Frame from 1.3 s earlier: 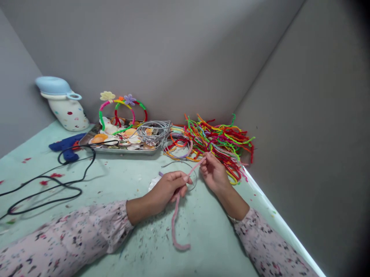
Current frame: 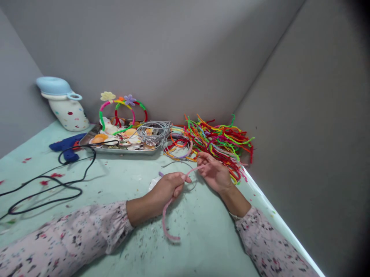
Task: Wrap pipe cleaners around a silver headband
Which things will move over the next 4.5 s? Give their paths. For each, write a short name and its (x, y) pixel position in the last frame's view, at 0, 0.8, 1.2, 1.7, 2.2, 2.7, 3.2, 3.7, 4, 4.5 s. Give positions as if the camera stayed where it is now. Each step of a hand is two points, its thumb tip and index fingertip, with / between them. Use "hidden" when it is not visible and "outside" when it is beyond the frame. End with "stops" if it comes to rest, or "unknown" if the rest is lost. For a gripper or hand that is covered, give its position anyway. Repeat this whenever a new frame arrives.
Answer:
pink pipe cleaner: (171, 201) (173, 202) (191, 183) (172, 200) (173, 200) (190, 184) (173, 195) (183, 177) (188, 180) (193, 181)
left hand: (187, 176)/(190, 182) (189, 179)/(193, 186) (191, 185)/(194, 192) (186, 178)/(190, 182) (188, 181)/(192, 185) (192, 183)/(193, 190) (186, 175)/(190, 179) (186, 176)/(190, 181) (191, 179)/(193, 188) (193, 183)/(195, 192)
right hand: (208, 159)/(200, 154) (204, 155)/(203, 161) (202, 155)/(203, 166) (206, 162)/(202, 152) (208, 153)/(204, 157) (211, 152)/(208, 159) (208, 160)/(204, 151) (206, 157)/(202, 157) (208, 155)/(207, 158) (217, 154)/(216, 159)

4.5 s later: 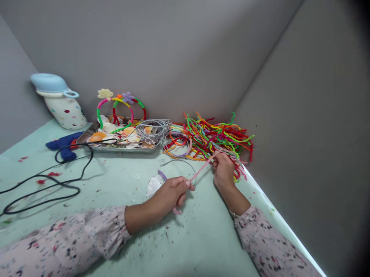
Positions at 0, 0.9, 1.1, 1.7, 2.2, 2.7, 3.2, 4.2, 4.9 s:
pink pipe cleaner: (192, 179) (207, 184) (206, 182) (217, 170) (220, 169) (223, 171) (220, 171) (203, 159) (204, 158)
left hand: (192, 181)/(194, 191) (201, 198)/(202, 207) (201, 199)/(203, 206) (199, 193)/(203, 201) (199, 195)/(205, 200) (201, 198)/(197, 204) (194, 185)/(193, 194) (191, 178)/(189, 183) (190, 179)/(189, 181)
right hand: (216, 152)/(215, 158) (228, 146)/(229, 153) (228, 147)/(228, 153) (238, 144)/(238, 150) (243, 144)/(244, 149) (245, 142)/(248, 148) (251, 135)/(243, 142) (192, 168)/(191, 174) (194, 165)/(192, 172)

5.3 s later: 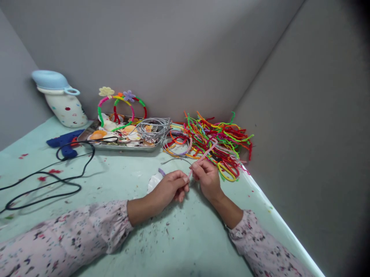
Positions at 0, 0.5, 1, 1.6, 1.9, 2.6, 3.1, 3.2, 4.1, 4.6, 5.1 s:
pink pipe cleaner: (204, 155) (203, 155) (202, 155) (216, 153) (204, 164) (220, 192) (219, 180) (221, 175) (214, 174) (212, 176) (210, 167)
silver headband partly wrapped in purple: (186, 160) (186, 160) (186, 160) (188, 162) (185, 160) (187, 165) (183, 176) (185, 177) (185, 176) (182, 172) (183, 173)
left hand: (191, 178)/(187, 184) (190, 181)/(186, 185) (186, 174)/(183, 181) (175, 171)/(179, 167) (168, 164)/(173, 160) (172, 160)/(171, 158) (184, 166)/(182, 171) (186, 168)/(185, 172) (186, 170)/(189, 169) (185, 170)/(184, 171) (186, 170)/(186, 167)
right hand: (193, 164)/(192, 171) (192, 165)/(191, 172) (186, 172)/(185, 174) (199, 158)/(199, 160) (183, 174)/(184, 175) (189, 170)/(191, 171) (189, 167)/(189, 167) (192, 164)/(191, 164) (186, 169)/(186, 168) (186, 170)/(187, 166) (189, 167)/(190, 167)

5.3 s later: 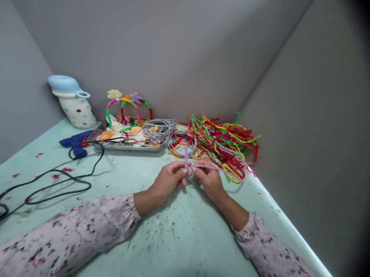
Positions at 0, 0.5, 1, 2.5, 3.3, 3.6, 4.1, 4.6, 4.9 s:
pink pipe cleaner: (216, 168) (217, 169) (222, 176) (219, 159) (220, 159) (220, 159) (223, 159) (218, 158) (223, 164)
left hand: (191, 170)/(192, 167) (191, 171)/(190, 172) (189, 167)/(188, 173) (190, 167)/(187, 178) stops

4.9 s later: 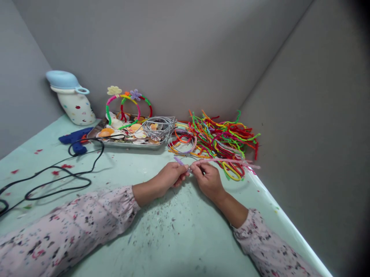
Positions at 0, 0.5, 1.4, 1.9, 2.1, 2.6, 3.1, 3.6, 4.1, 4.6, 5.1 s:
pink pipe cleaner: (224, 160) (226, 171) (223, 186) (221, 183) (227, 174) (220, 156) (220, 154) (223, 153) (220, 151) (214, 151) (211, 149)
silver headband partly wrapped in purple: (188, 170) (188, 169) (191, 164) (190, 163) (191, 160) stops
left hand: (190, 167)/(187, 175) (190, 165)/(188, 174) (185, 166)/(186, 165) (189, 170)/(193, 169) (190, 170)/(193, 170) (190, 173)/(190, 167) (191, 175)/(191, 172) (193, 176)/(196, 174) (192, 177)/(194, 173) stops

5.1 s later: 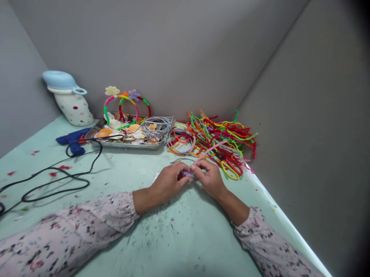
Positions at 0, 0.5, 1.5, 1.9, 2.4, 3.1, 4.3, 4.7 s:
pink pipe cleaner: (209, 150) (205, 148) (207, 149) (208, 151) (220, 151) (214, 151) (231, 157) (233, 163)
right hand: (193, 166)/(193, 172) (192, 166)/(193, 174) (192, 167)/(194, 174) (192, 167)/(192, 174) (191, 172)/(191, 177) (194, 169)/(194, 173) (192, 173)/(190, 175) (192, 176)/(189, 174)

